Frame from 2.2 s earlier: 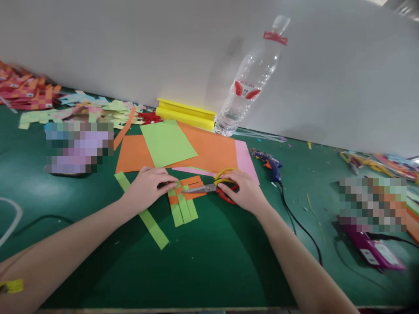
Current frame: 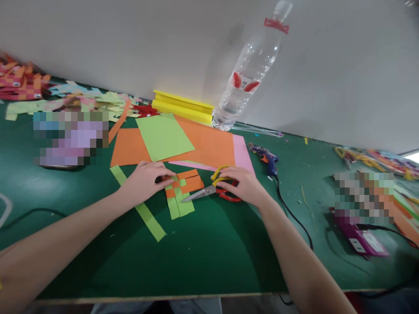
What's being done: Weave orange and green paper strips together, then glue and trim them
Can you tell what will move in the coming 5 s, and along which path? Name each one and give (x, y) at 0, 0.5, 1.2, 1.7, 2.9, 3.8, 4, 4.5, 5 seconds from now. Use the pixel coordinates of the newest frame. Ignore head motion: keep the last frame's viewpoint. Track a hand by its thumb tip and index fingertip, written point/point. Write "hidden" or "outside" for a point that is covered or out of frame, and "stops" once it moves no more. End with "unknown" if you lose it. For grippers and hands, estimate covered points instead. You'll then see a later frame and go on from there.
scissors with red and yellow handles: (215, 188) (214, 184) (214, 187) (224, 169) (230, 165) stops
woven orange and green paper strips: (181, 191) (181, 191) (181, 191) (181, 191) (181, 191) (178, 195) (175, 201) (176, 201) (184, 194)
left hand: (174, 180)/(175, 179) (175, 180)/(175, 178) (174, 181)/(175, 178) (174, 179)/(175, 177) (176, 184)/(182, 183) (182, 193)/(179, 192) (184, 196)/(177, 197) (182, 203)/(186, 202) (181, 198)/(184, 199)
right hand: (218, 184)/(216, 182) (218, 180)/(217, 177) (218, 182)/(216, 178) (231, 167)/(230, 167) (204, 196)/(200, 187) (194, 214)/(187, 184) (195, 214)/(188, 185) (197, 217)/(186, 188) (203, 200)/(195, 184)

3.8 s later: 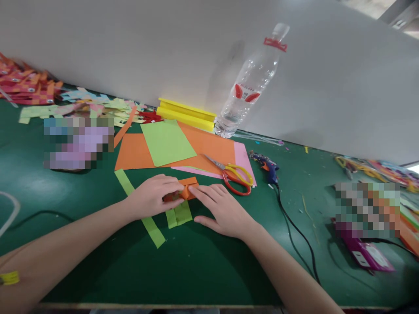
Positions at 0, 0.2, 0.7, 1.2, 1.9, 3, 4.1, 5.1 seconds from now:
blue hot glue gun: (268, 165) (268, 165) (268, 165) (268, 165) (266, 163) (227, 168) (216, 173) (215, 175)
left hand: (183, 199)/(181, 197) (185, 201)/(178, 203) (184, 209)/(187, 207) (183, 204)/(185, 205) (182, 192)/(175, 203) stops
right hand: (194, 220)/(188, 190) (196, 220)/(189, 191) (197, 223)/(187, 194) (204, 206)/(196, 190) (266, 168)/(272, 162) (230, 178)/(233, 168) (226, 184)/(223, 169) (225, 185)/(224, 170)

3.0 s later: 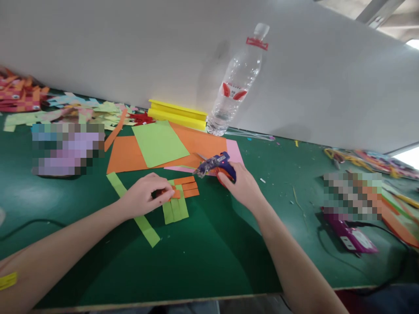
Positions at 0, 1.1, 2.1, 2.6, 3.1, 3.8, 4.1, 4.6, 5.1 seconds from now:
blue hot glue gun: (217, 164) (205, 170) (204, 171) (205, 170) (207, 169) (228, 157) (254, 152) (261, 159) (258, 159)
left hand: (174, 191)/(167, 200) (174, 193)/(168, 201) (174, 193)/(167, 201) (175, 193)/(167, 201) (175, 193)/(166, 202) (175, 194)/(165, 203) (172, 193)/(180, 184) (169, 186)/(178, 174) (170, 188)/(177, 182)
right hand: (221, 174)/(225, 164) (217, 180)/(214, 166) (217, 181)/(215, 167) (218, 180)/(216, 167) (218, 181)/(218, 165) (232, 171)/(240, 156) (248, 162)/(262, 154) (259, 169)/(268, 161) (257, 165)/(267, 158)

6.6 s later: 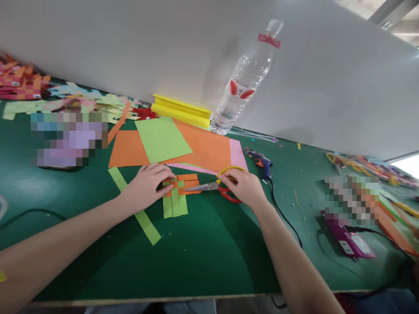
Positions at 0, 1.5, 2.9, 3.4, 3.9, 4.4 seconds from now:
scissors with red and yellow handles: (219, 185) (226, 185) (218, 187) (228, 183) (223, 187) (218, 188)

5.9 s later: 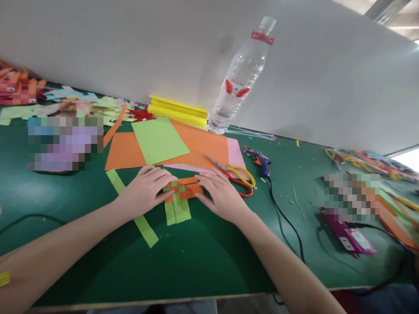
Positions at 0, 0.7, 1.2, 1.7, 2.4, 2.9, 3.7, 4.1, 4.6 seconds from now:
blue hot glue gun: (260, 160) (260, 160) (260, 160) (260, 160) (260, 160) (260, 160) (263, 152) (227, 154) (207, 163)
left hand: (174, 190)/(177, 184) (174, 189)/(181, 180) (174, 190)/(178, 179) (171, 185)/(179, 165) (171, 185)/(182, 168) (170, 182)/(174, 183) (170, 180)/(171, 181) stops
right hand: (197, 195)/(196, 189) (190, 210)/(184, 182) (190, 212)/(185, 178) (183, 222)/(180, 180) (173, 227)/(175, 205) (189, 197)/(190, 185) (267, 157)/(265, 159) (227, 168)/(235, 156) (218, 175)/(218, 163)

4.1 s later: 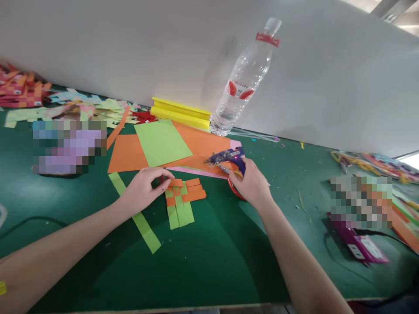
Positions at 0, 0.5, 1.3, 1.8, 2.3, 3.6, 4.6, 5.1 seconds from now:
scissors with red and yellow handles: (234, 181) (234, 181) (234, 181) (234, 181) (234, 181) (234, 181) (238, 175) (238, 168)
blue hot glue gun: (230, 157) (211, 166) (211, 167) (212, 167) (212, 166) (272, 161) stops
right hand: (231, 171)/(239, 159) (222, 179)/(222, 166) (222, 179)/(221, 166) (223, 178)/(222, 166) (224, 178)/(225, 164) (268, 169)/(282, 165) (239, 183)/(245, 181) (242, 169)/(238, 169)

